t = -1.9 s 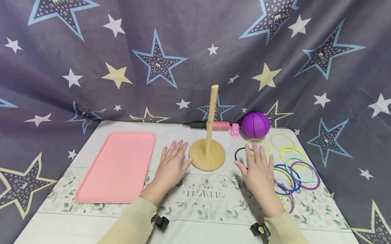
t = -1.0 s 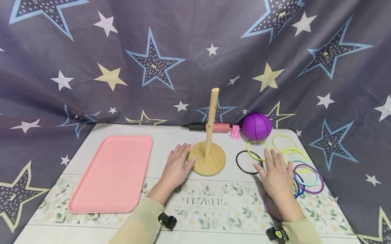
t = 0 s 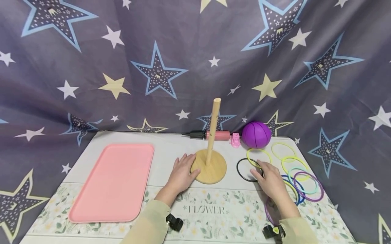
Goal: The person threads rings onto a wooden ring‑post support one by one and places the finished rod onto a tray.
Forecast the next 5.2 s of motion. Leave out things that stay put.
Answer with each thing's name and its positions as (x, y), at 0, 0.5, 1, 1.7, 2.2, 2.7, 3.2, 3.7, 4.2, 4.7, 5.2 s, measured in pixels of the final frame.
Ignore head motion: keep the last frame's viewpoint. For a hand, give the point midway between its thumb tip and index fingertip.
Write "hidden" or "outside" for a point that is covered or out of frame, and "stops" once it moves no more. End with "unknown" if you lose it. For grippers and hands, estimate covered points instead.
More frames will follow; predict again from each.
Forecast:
yellow plastic ring: (259, 158) (259, 158) (259, 159) (258, 160) (258, 165) (257, 168) (257, 168) (255, 167) (254, 157) (255, 147) (254, 138)
right hand: (250, 164) (251, 165) (259, 163) (261, 165) (266, 164) (266, 168) (265, 167) (263, 162) (263, 151) (264, 142) (265, 132)

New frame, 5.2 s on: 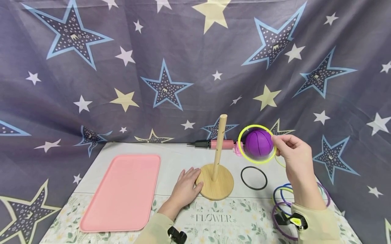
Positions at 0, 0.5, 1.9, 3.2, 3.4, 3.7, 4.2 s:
yellow plastic ring: (257, 144) (250, 134) (225, 132) (222, 154) (221, 158) (221, 162) (218, 170)
right hand: (267, 138) (263, 128) (236, 128) (230, 150) (229, 153) (229, 157) (226, 164)

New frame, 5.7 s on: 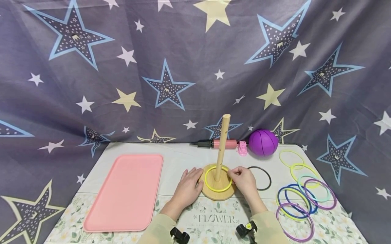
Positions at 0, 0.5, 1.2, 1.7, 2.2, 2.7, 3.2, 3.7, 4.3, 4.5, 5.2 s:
right hand: (225, 173) (225, 174) (224, 173) (228, 167) (243, 159) (254, 159) (259, 162) (263, 164) (264, 168) (264, 169) (262, 172)

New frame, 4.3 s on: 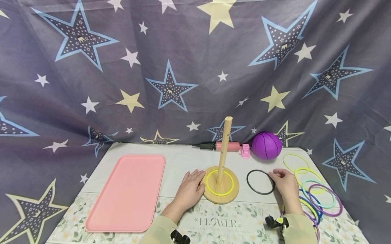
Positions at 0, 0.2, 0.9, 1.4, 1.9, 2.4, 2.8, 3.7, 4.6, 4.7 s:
black plastic ring: (261, 182) (260, 182) (260, 182) (261, 182) (262, 182) (260, 179) (262, 177) (265, 162) (261, 144) (260, 142)
right hand: (268, 172) (267, 173) (265, 176) (265, 176) (265, 175) (266, 173) (266, 169) (268, 153) (265, 134) (265, 131)

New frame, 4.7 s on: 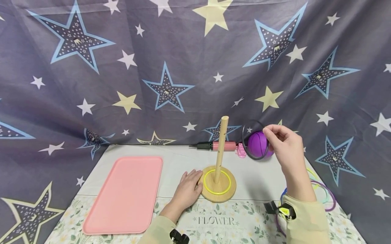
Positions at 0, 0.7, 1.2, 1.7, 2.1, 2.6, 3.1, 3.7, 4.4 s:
black plastic ring: (255, 140) (241, 130) (231, 130) (226, 133) (225, 141) (222, 153) (221, 163) (220, 172) (218, 179)
right hand: (259, 130) (249, 120) (240, 120) (235, 125) (232, 133) (229, 144) (228, 155) (226, 165) (223, 171)

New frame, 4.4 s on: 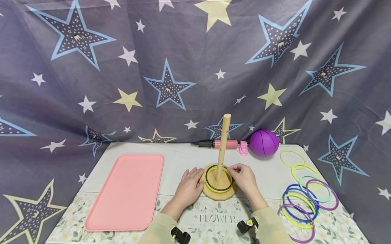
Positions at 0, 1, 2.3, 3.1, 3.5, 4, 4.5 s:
right hand: (224, 170) (224, 171) (241, 167) (276, 177) (291, 189) (301, 201) (301, 206)

